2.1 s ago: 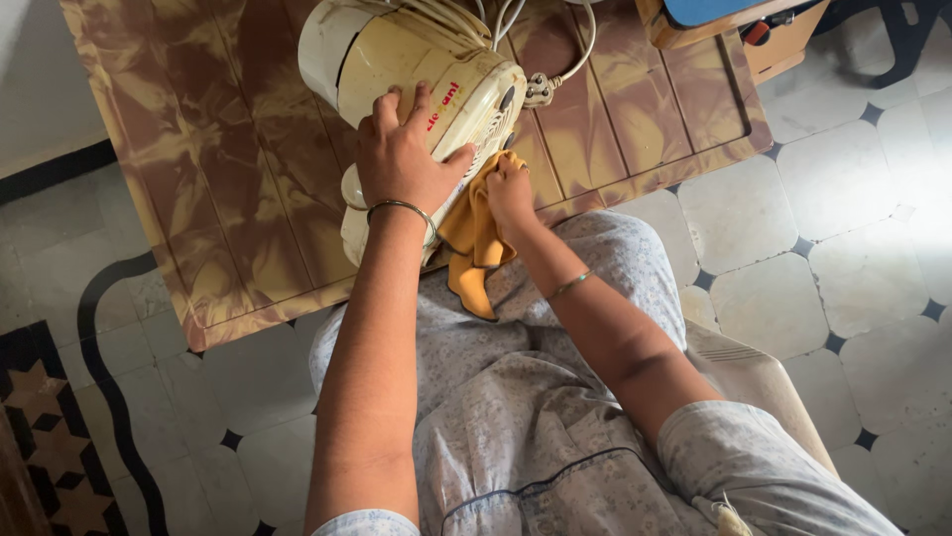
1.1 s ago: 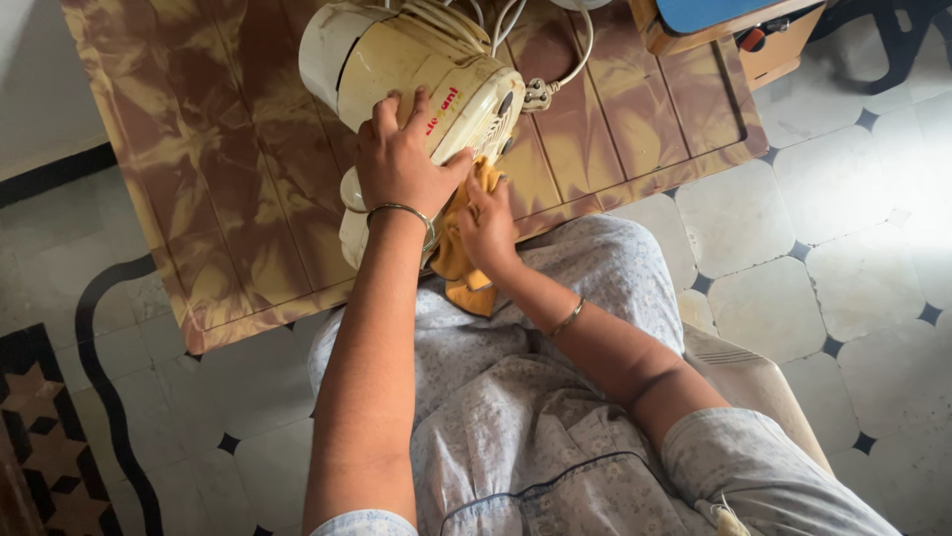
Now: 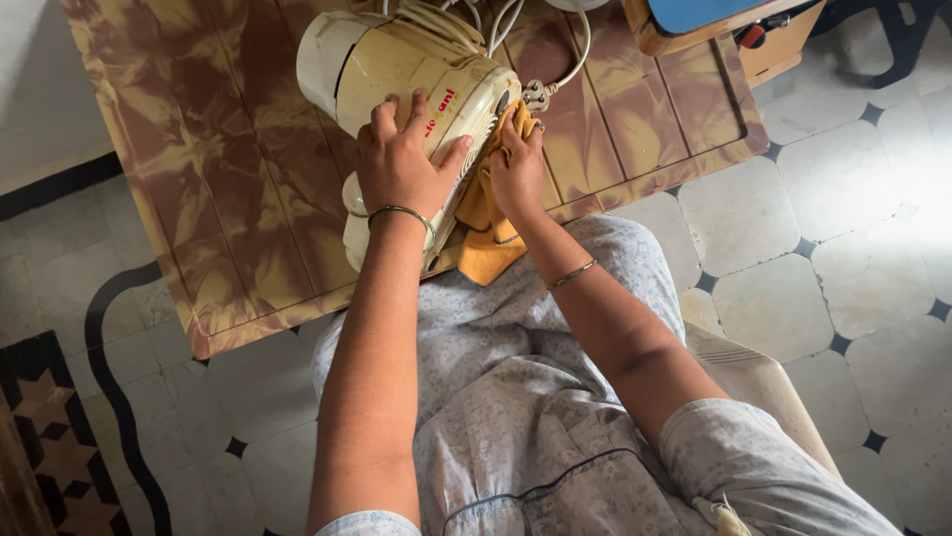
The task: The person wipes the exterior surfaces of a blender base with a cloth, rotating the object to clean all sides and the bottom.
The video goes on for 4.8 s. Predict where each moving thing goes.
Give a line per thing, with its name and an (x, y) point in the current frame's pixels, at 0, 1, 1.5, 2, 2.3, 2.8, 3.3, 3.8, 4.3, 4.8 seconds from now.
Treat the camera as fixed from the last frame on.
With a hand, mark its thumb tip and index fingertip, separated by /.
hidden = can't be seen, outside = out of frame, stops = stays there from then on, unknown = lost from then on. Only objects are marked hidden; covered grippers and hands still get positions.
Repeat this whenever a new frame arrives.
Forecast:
orange cloth: (489, 208) (478, 213) (490, 219) (471, 236) (467, 236) (467, 240) (474, 230) (482, 210) (478, 209) (483, 190)
right hand: (500, 152)/(507, 111) (480, 180)/(484, 131) (494, 168)/(499, 129) (475, 199)/(475, 160) (462, 206)/(471, 165) (467, 208)/(472, 173) (476, 192)/(482, 154) (484, 168)/(495, 121) (481, 173)/(489, 120) (480, 169)/(476, 119)

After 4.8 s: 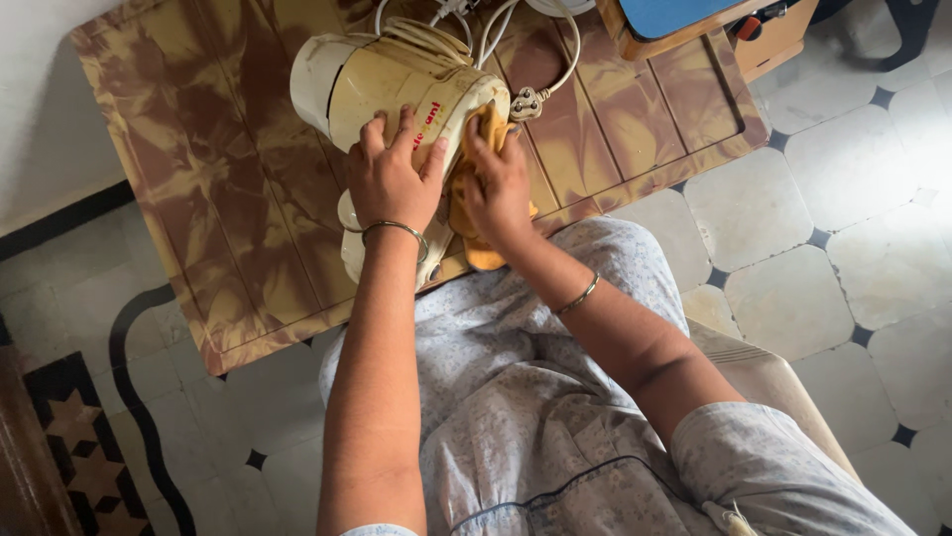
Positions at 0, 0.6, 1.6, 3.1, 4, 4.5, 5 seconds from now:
orange cloth: (476, 194) (549, 171) (482, 202) (508, 187) (511, 157) (474, 210) (470, 198)
left hand: (444, 141)/(409, 106) (427, 130)/(408, 112) (435, 133)/(411, 109) (453, 173)/(416, 115) (454, 166)/(416, 111) stops
right hand: (473, 173)/(466, 123) (465, 147)/(456, 124) (464, 208)/(456, 185) (509, 160)/(508, 117) (511, 135)/(502, 98) (439, 221)/(450, 182) (478, 158)/(497, 129)

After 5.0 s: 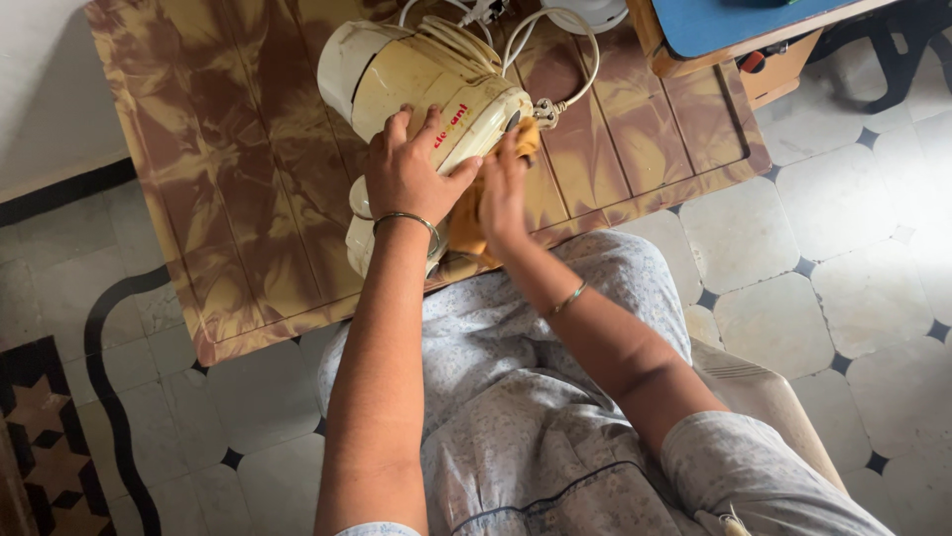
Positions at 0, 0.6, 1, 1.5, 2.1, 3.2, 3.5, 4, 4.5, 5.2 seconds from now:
cream blender base: (422, 124) (420, 143) (415, 142) (413, 150) (413, 130) (438, 121) (442, 121) (437, 117) stops
orange cloth: (480, 199) (524, 198) (530, 186) (511, 219) (463, 235) (477, 265) (492, 222) (482, 269) (499, 217) (500, 201)
left hand: (474, 161)/(434, 107) (484, 156)/(452, 118) (499, 185)/(495, 176) (418, 153)/(403, 126) (456, 170)/(409, 123) (478, 158)/(431, 103) (480, 163)/(436, 102) (476, 154)/(431, 98) stops
right hand: (491, 161)/(512, 134) (546, 176)/(547, 141) (559, 187)/(554, 134) (532, 192)/(527, 141) (474, 214)/(478, 182) (477, 241)/(476, 226) (496, 157)/(499, 150) (474, 250)/(475, 233) (497, 146)/(498, 136) (512, 126)/(523, 109)

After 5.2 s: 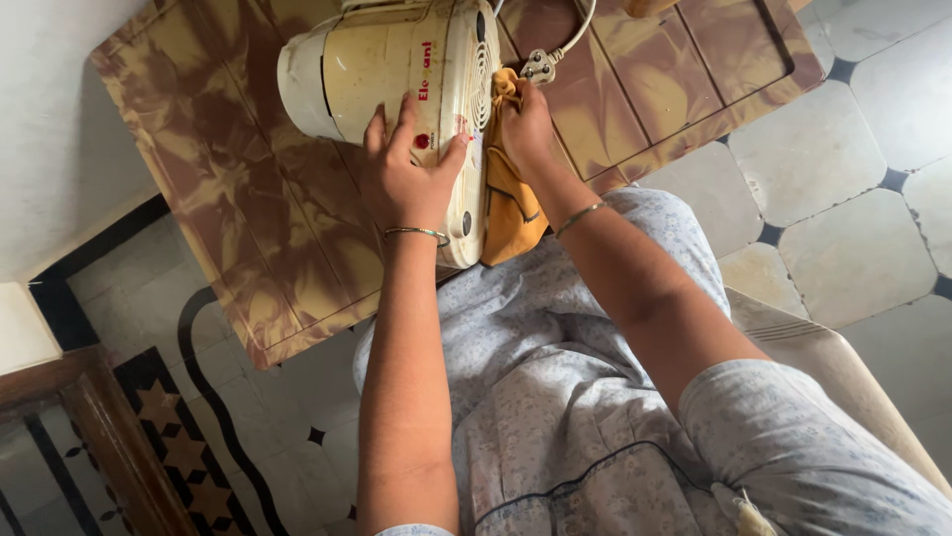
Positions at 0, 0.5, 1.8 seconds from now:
orange cloth: (509, 182) (509, 194) (494, 258)
left hand: (460, 140)/(407, 93) (461, 146)/(408, 97) (468, 175)/(411, 109)
right hand: (509, 101)/(519, 80) (505, 124)/(501, 124) (491, 250)/(487, 237)

